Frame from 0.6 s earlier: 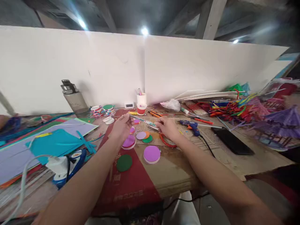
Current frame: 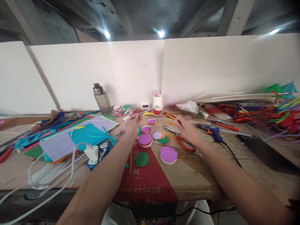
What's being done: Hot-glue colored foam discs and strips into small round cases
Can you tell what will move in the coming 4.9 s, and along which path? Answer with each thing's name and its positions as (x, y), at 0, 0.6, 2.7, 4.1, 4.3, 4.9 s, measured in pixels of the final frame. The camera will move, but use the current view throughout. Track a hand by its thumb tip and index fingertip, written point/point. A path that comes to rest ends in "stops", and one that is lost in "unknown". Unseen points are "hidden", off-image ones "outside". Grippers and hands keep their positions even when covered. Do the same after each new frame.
blue hot glue gun: (213, 131) (213, 131) (219, 122) (188, 113) (189, 112) (183, 114)
orange foam disc: (163, 135) (163, 135) (163, 135) (162, 133) (161, 126) (157, 116)
thin metal tweezers: (142, 112) (137, 116) (133, 121) stops
left hand: (138, 116)/(136, 115) (136, 115)/(135, 116) (159, 141)/(160, 133) (159, 138)/(163, 132) (161, 131)/(163, 125) (161, 122)/(159, 113)
right hand: (174, 121)/(176, 126) (170, 130)/(175, 135) (211, 124)/(214, 124) (181, 121)/(185, 116) (181, 121)/(185, 116) (178, 123)/(181, 119)

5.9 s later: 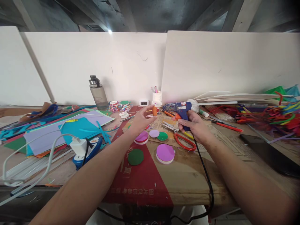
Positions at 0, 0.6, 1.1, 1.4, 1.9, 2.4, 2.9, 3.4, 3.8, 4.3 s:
blue hot glue gun: (181, 109) (180, 109) (180, 111) (179, 112) (176, 116) (175, 117) (173, 118) (177, 116) (174, 117) (176, 115)
right hand: (177, 120)/(180, 116) (176, 121)/(178, 115) (175, 122)/(176, 110) (175, 123)/(176, 114) (175, 124)/(172, 116) (172, 125)/(171, 119) (172, 127)/(170, 117) (173, 125)/(172, 118) (172, 126)/(171, 123) (170, 125)/(171, 119)

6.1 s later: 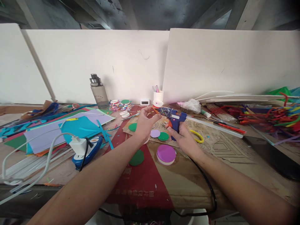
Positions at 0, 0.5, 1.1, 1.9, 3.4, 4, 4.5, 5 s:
blue hot glue gun: (174, 117) (180, 114) (181, 113) (182, 114) (181, 114) stops
right hand: (169, 128)/(169, 122) (173, 126)/(173, 117) (175, 123)/(174, 118) (176, 123)/(176, 115) (176, 123)/(175, 115) (175, 125)/(173, 119) (176, 124)/(174, 120) (175, 125)/(174, 114)

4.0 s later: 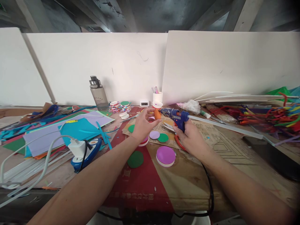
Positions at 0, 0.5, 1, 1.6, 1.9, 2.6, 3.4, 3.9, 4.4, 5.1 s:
right hand: (174, 126)/(173, 120) (175, 126)/(174, 121) (174, 126)/(173, 115) stops

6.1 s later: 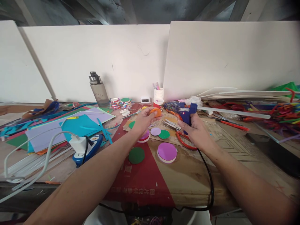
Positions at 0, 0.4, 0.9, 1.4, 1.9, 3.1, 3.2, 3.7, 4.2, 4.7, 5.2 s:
blue hot glue gun: (185, 110) (188, 109) (193, 106) (198, 103) (203, 102) (191, 107) (191, 107) (190, 107) (190, 107) (188, 108) (187, 108)
orange foam disc: (156, 112) (157, 116) (156, 116) (154, 114) (155, 113) (151, 109) (152, 109) (155, 111) (158, 114) (166, 119) (168, 121)
left hand: (159, 112)/(158, 110) (160, 111)/(159, 113) (160, 111)/(158, 114) (158, 113)/(156, 115) (156, 111)/(154, 113) (158, 114)/(151, 111) (158, 113)/(153, 111) (159, 111)/(158, 114) (163, 114)/(161, 117) (171, 120)/(165, 121) (174, 124)/(171, 121)

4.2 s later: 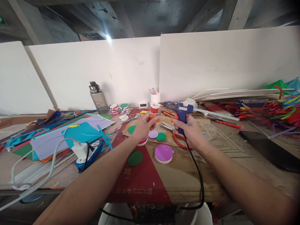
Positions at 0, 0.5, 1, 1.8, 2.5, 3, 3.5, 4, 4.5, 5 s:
blue hot glue gun: (181, 110) (180, 111) (179, 111) (178, 112) (179, 112) (179, 111) (182, 110) (179, 112) (177, 114) (177, 114)
orange foam disc: (154, 117) (161, 122) (163, 124) (164, 124) (163, 124) (164, 125) (160, 122) (152, 113) stops
left hand: (159, 118)/(157, 120) (165, 123)/(161, 124) (169, 126)/(166, 124) (170, 129)/(170, 123) (167, 124)/(167, 124) (167, 126)/(164, 130) (162, 120)/(161, 124) (151, 111)/(151, 114) stops
right hand: (172, 119)/(178, 117) (168, 122)/(175, 119) (168, 124)/(173, 120) (167, 125)/(172, 119) (168, 123)/(172, 117) (168, 124)/(174, 120) (174, 117)/(176, 118) unknown

